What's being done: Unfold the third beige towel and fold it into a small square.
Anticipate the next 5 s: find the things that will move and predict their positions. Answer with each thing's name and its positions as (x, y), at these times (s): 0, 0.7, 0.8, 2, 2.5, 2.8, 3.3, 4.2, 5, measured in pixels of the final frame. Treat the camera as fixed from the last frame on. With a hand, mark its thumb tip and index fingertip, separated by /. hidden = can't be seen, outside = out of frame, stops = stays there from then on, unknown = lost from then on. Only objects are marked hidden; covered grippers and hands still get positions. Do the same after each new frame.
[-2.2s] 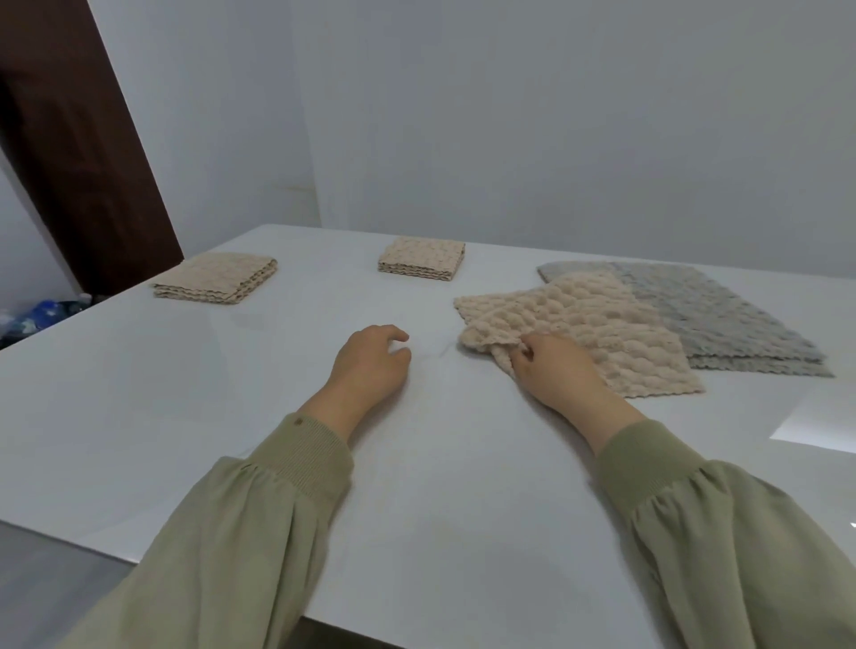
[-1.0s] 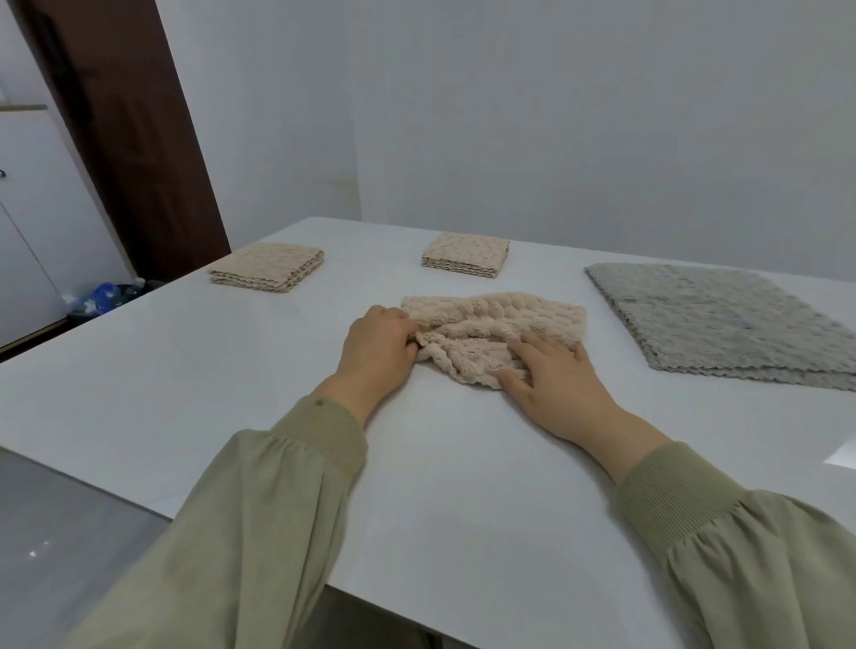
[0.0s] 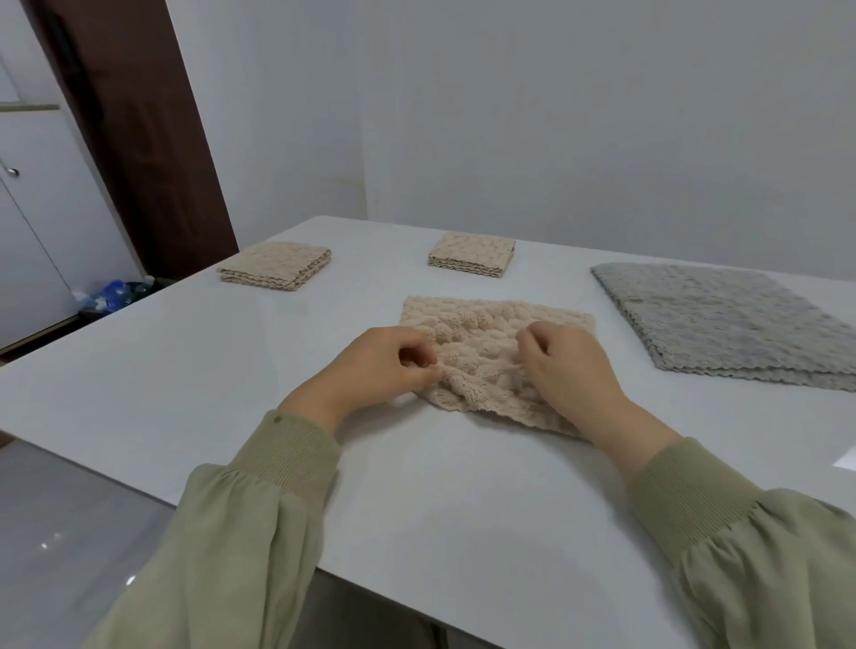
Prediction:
beige textured towel: (495, 356) (489, 362) (487, 362) (491, 358) (476, 362) (474, 372) (479, 373) (496, 367) (494, 339)
left hand: (439, 376)/(436, 367) (386, 325)/(412, 323) (384, 323)/(406, 319) (478, 403)/(474, 355) (403, 302)/(403, 299) (384, 288)/(378, 285) (397, 298)/(394, 295) (395, 292)/(402, 284) (397, 315)/(407, 315)
right hand: (522, 331)/(528, 362) (537, 372)/(511, 345) (534, 342)/(520, 328) (518, 384)/(529, 347) (538, 319)/(546, 312) (527, 297)/(533, 287) (545, 305)/(539, 304) (580, 296)/(556, 299) (604, 324)/(588, 319)

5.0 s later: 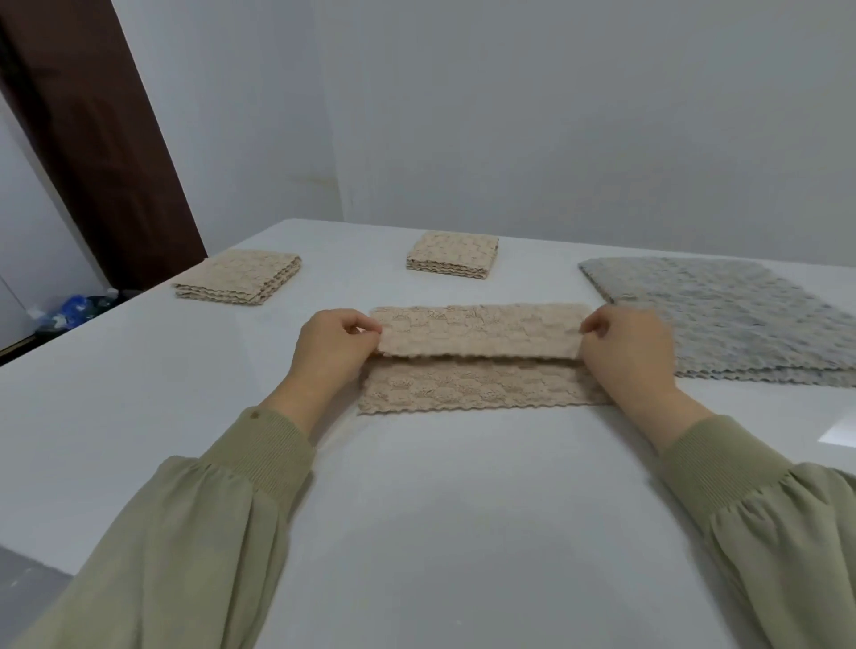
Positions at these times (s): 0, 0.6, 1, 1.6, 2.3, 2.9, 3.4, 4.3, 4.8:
beige textured towel: (481, 351) (494, 354) (493, 357) (490, 359) (493, 359) (485, 359) stops
left hand: (373, 330)/(384, 330) (411, 337)/(413, 339) (412, 374)/(424, 366) (404, 387)/(415, 389) (451, 387)/(446, 383) (474, 392)/(478, 403) (440, 319)/(449, 312) (455, 370)/(442, 331) (513, 416)/(504, 376)
right hand: (599, 329)/(582, 323) (589, 345)/(578, 338) (610, 378)/(590, 372) (611, 385)/(591, 385) (644, 350)/(640, 361) (623, 373)/(636, 388) (547, 333)/(540, 323) (497, 338)/(498, 308) (548, 324)/(538, 307)

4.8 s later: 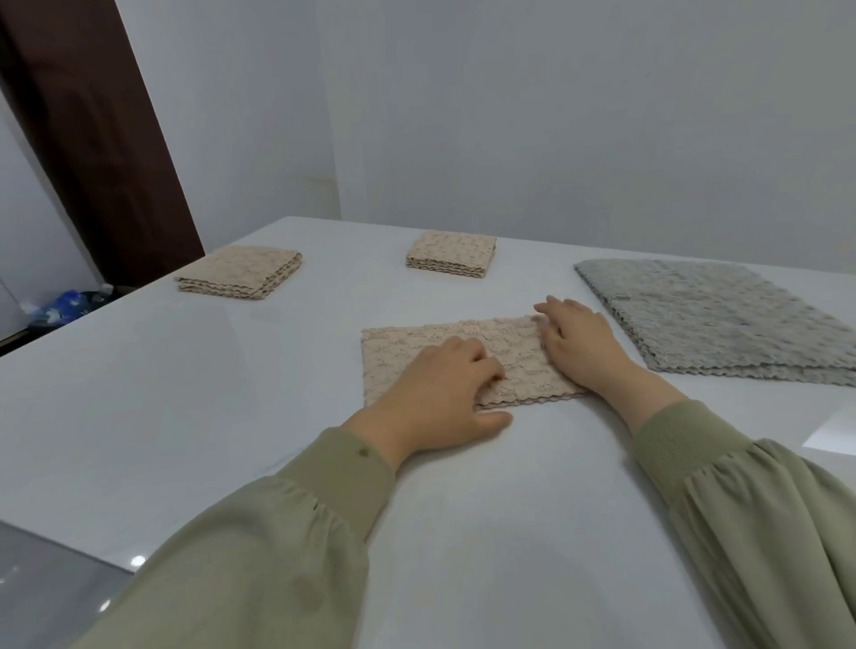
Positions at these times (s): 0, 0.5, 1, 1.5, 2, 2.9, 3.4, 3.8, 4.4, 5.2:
beige textured towel: (481, 359) (480, 367) (462, 383) (466, 392) (468, 396) (474, 388) (457, 372) (464, 383) (465, 364) (467, 378)
left hand: (510, 407)/(502, 370) (414, 360)/(437, 370) (425, 351)/(418, 322) (422, 341)/(418, 320) (408, 308)/(389, 306) (422, 311)/(397, 289) (401, 274)/(401, 271) (379, 298)/(404, 314) (409, 316)/(413, 310) (412, 393)/(419, 373)
right hand: (544, 321)/(535, 304) (532, 338)/(559, 358) (466, 362)/(465, 332) (477, 355)/(478, 343) (490, 311)/(498, 328) (484, 298)/(486, 291) (486, 284)/(483, 280) (508, 307)/(495, 319) (508, 321)/(498, 305) (540, 382)/(522, 367)

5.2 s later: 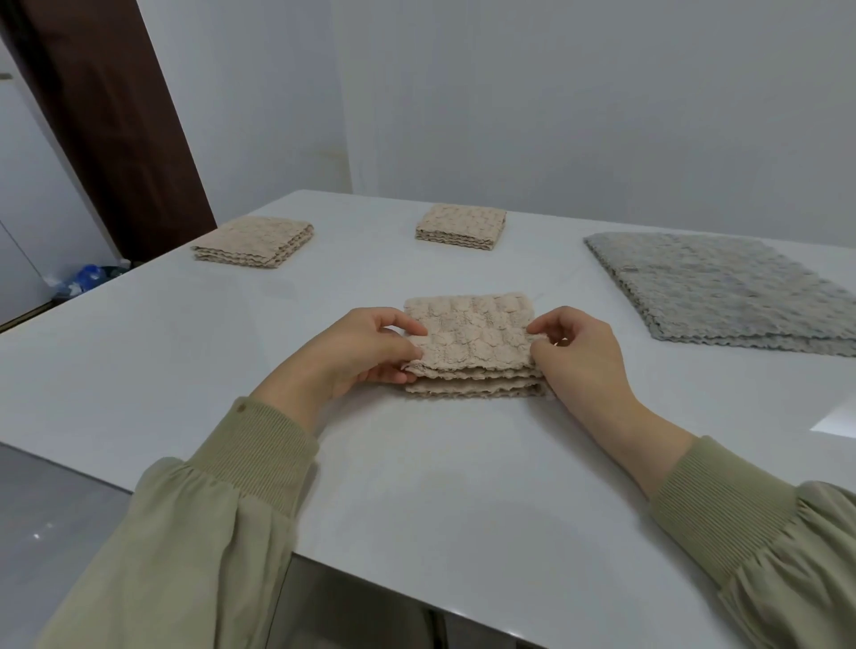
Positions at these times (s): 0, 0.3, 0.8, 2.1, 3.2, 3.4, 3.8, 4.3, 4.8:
beige textured towel: (472, 341) (470, 342) (468, 343) (474, 346) (443, 346) (399, 352) (363, 365) (377, 370) (350, 363)
left hand: (419, 355)/(425, 337) (416, 362)/(421, 344) (436, 295)/(441, 299) (482, 361)/(461, 306) (384, 381)/(404, 377) (327, 372)/(353, 368) (284, 387)/(315, 386) (363, 351)/(367, 316) (455, 301)/(454, 282)
right hand: (543, 346)/(525, 331) (540, 348)/(526, 340) (535, 352)/(519, 348) (503, 326)/(495, 308) (496, 343)/(486, 348) (440, 355)/(435, 361) (421, 362)/(417, 360) (387, 364)/(405, 323) (518, 309)/(526, 285)

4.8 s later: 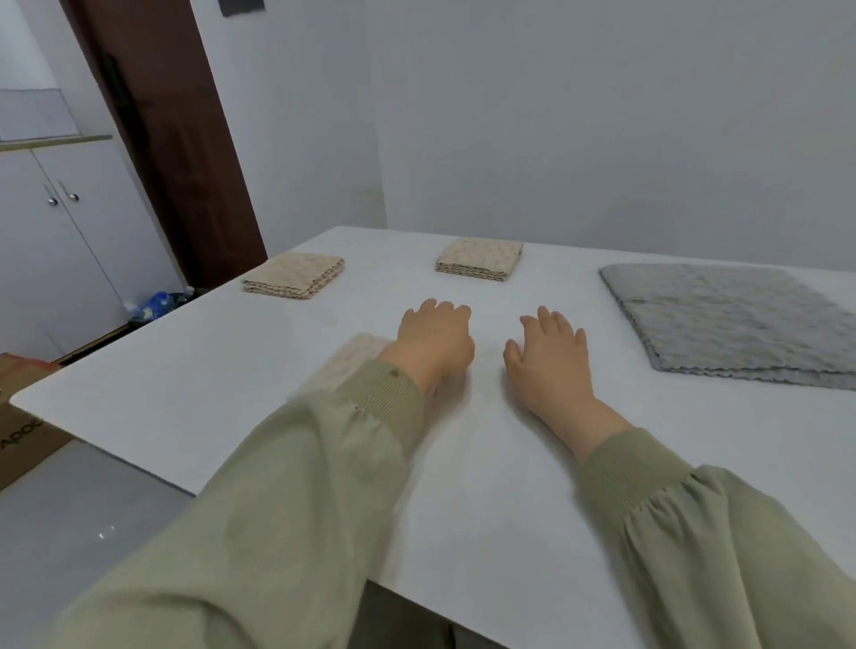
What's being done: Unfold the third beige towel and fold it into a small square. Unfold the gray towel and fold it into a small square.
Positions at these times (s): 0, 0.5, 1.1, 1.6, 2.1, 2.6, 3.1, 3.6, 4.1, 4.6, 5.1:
gray textured towel: (725, 314) (725, 314) (759, 316) (761, 298) (767, 293) (672, 378) (651, 367) (618, 367) (602, 379) (587, 409) (582, 409)
left hand: (457, 331)/(459, 313) (560, 338)/(549, 315) (583, 359)/(572, 343) (603, 351)/(586, 331) (579, 358)/(582, 338) (496, 359)/(506, 342) (553, 397)/(560, 391) (517, 367)/(525, 372) (531, 404)/(542, 416) (589, 457)/(576, 400) (567, 389)/(548, 375)
right hand: (514, 339)/(526, 316) (621, 334)/(631, 308) (717, 363)/(705, 347) (696, 322)/(705, 318) (726, 294)/(720, 318) (592, 385)/(603, 345) (594, 378)/(589, 384) (608, 409)/(615, 393) (617, 401)/(637, 421) (610, 422)/(613, 378) (621, 407)/(623, 380)

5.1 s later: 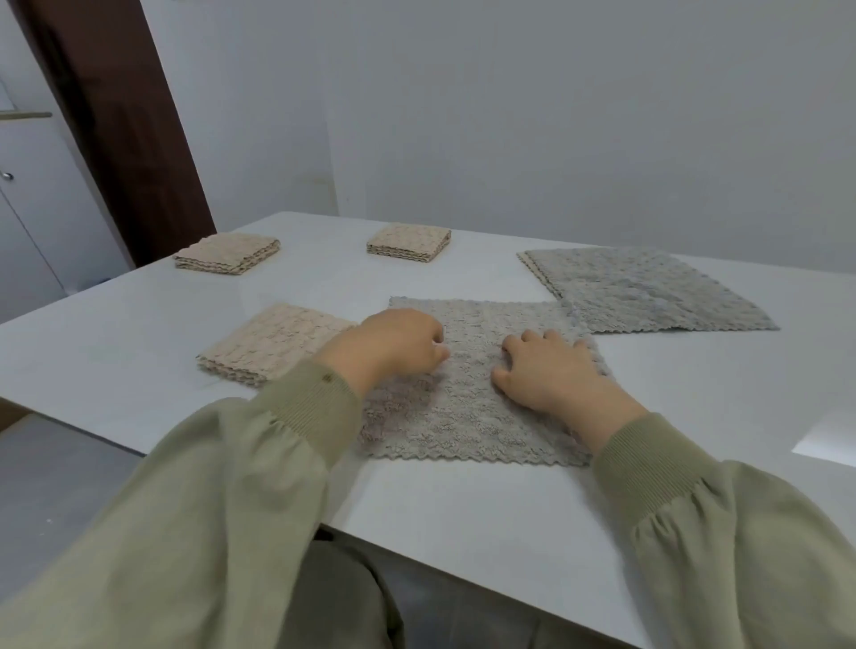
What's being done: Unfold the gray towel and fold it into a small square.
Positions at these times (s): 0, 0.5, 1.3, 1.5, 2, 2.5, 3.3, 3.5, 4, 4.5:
gray textured towel: (481, 372) (484, 380) (484, 382) (490, 381) (490, 368) (492, 324) (491, 331) stops
left hand: (448, 344)/(440, 335) (427, 297)/(419, 317) (410, 295)/(413, 295) (411, 282)/(408, 296) (404, 281)/(414, 276) (398, 303)/(417, 297) (439, 338)/(443, 339) (436, 328)/(439, 331) (432, 340)/(437, 343) (434, 354)/(441, 359)
right hand: (495, 360)/(505, 341) (525, 305)/(529, 299) (559, 315)/(552, 305) (582, 315)/(572, 307) (575, 290)/(557, 285) (594, 293)/(579, 285) (546, 347)/(541, 344) (558, 330)/(551, 332) (549, 343)/(540, 341) (548, 355)/(543, 357)

